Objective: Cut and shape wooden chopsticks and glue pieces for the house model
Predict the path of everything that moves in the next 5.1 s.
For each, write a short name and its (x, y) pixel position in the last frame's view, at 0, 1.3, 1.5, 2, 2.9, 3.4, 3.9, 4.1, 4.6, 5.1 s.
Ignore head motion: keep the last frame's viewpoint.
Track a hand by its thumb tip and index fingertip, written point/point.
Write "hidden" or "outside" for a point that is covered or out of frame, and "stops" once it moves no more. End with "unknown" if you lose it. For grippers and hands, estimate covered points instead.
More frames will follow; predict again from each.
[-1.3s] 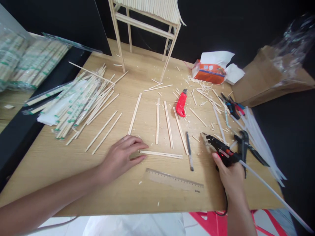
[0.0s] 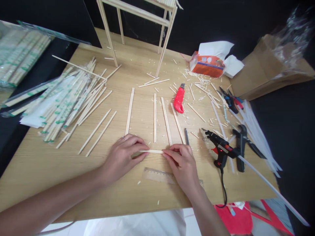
glued pair of chopsticks: (159, 152) (159, 152) (158, 152) (158, 152) (158, 152) (157, 152) (157, 152) (156, 152) (153, 151) (151, 151)
left hand: (146, 152)/(149, 150) (146, 151)/(148, 150) (146, 152)/(148, 151) (146, 152)/(148, 151) (145, 152)/(147, 151) (141, 152)/(144, 150) stops
right hand: (168, 154)/(163, 150) (167, 153)/(163, 152) (167, 153)/(163, 152) (167, 153)/(163, 152) (166, 154)/(163, 152) (166, 155)/(163, 152) (166, 154)/(163, 152) (167, 155)/(163, 150) (160, 153)/(155, 150) (156, 152)/(153, 152)

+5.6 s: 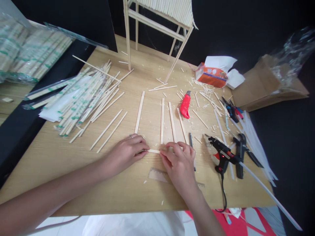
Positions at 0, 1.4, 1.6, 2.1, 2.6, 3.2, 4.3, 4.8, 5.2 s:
glued pair of chopsticks: (158, 152) (167, 153) (167, 153) (167, 153) (167, 153) (167, 153) (158, 139) (154, 132) (160, 136)
bunch of bare chopstick pieces: (172, 123) (172, 123) (172, 121) (172, 125) (181, 120) (180, 123) (91, 94) (7, 49) (53, 72)
two loose bare chopsticks: (108, 131) (108, 131) (112, 127) (105, 127) (110, 122) (133, 115) hidden hidden hidden
left hand: (147, 151)/(150, 151) (142, 142)/(145, 141) (123, 125)/(120, 116) (106, 124)/(105, 125) (116, 122)/(117, 122) (142, 118)/(138, 113) (89, 68)/(99, 71) (27, 16)/(26, 33) (70, 70)/(63, 63)
right hand: (163, 153)/(160, 153) (179, 143)/(177, 141) (166, 129)/(167, 131) (173, 125)/(176, 122) (185, 126)/(183, 122) (185, 129)/(184, 130) (114, 131)/(117, 115) (154, 140)/(157, 128) (164, 137)/(163, 136)

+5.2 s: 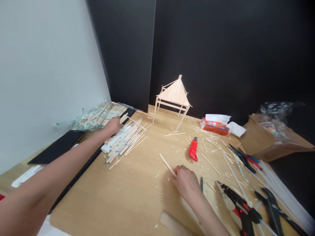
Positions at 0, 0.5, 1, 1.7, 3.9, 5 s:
glued pair of chopsticks: (173, 173) (173, 168) (178, 161) (180, 165) (177, 172) (180, 174)
folded white paper: (108, 146) (108, 146) (108, 146) (108, 146) (116, 135) (121, 134)
left hand: (124, 124)/(122, 120) (126, 124)/(120, 121) (126, 125)/(124, 122) (126, 120)/(124, 125) (132, 134)/(130, 128) (138, 133)/(135, 130)
right hand: (177, 176)/(176, 176) (177, 174)/(176, 175) (178, 170)/(180, 170) (180, 171)/(181, 175) (177, 176)/(180, 180) (179, 179)/(182, 182)

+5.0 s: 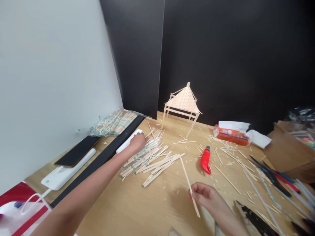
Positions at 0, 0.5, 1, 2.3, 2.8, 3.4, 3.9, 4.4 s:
glued pair of chopsticks: (190, 187) (194, 186) (194, 185) (196, 184) (192, 182) (171, 158) (170, 139) (178, 164)
pile of wrapped chopsticks: (146, 159) (146, 159) (148, 157) (129, 142) (131, 148) (128, 146) (128, 146) (129, 142)
left hand: (147, 140)/(144, 136) (151, 137)/(149, 134) (168, 176)/(161, 143) (137, 140)/(135, 137) (141, 142)/(135, 128) (157, 148)/(159, 147) (175, 137)/(175, 139) (144, 142)/(131, 132)
right hand: (189, 194)/(192, 197) (194, 193)/(196, 196) (194, 191)/(196, 195) (196, 189)/(197, 193) (194, 190)/(195, 192) (173, 166)/(171, 167) (171, 146)/(171, 149) (182, 171)/(183, 175)

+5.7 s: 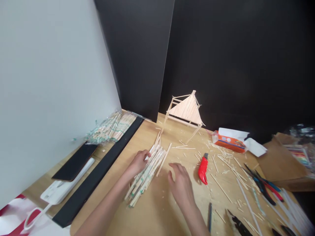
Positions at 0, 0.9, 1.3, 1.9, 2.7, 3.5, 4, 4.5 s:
folded white paper: hidden (143, 156) (147, 162) (136, 146) (130, 148) (130, 148) (128, 150) (132, 147)
left hand: (151, 156)/(150, 154) (142, 147)/(145, 148) (139, 153)/(143, 150) (121, 170)/(127, 164) (126, 160)/(127, 151) (131, 157)/(126, 151) (131, 160)/(126, 154) (132, 156)/(128, 149)
right hand: (172, 172)/(168, 165) (145, 154)/(146, 150) (147, 153)/(147, 155) (137, 138)/(138, 135) (135, 140)/(133, 135) (132, 138)/(133, 133) (131, 140)/(132, 134) (135, 137)/(138, 129)

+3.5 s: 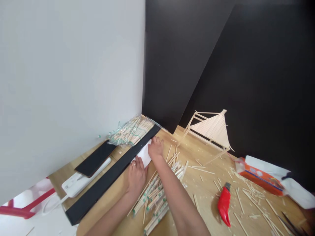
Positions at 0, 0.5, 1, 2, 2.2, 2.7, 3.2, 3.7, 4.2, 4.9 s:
pile of wrapped chopsticks: (158, 191) (158, 191) (158, 191) (158, 191) (158, 191) (158, 191) (158, 191) (164, 185) (160, 181) (148, 173)
right hand: (148, 145)/(150, 140) (147, 147)/(149, 141) (151, 145)/(155, 138) (148, 146)/(153, 139) (147, 148)/(154, 140) (194, 209)/(202, 198) (184, 230)/(189, 215) (181, 200)/(173, 187) (185, 210)/(177, 197) (174, 213)/(171, 200)

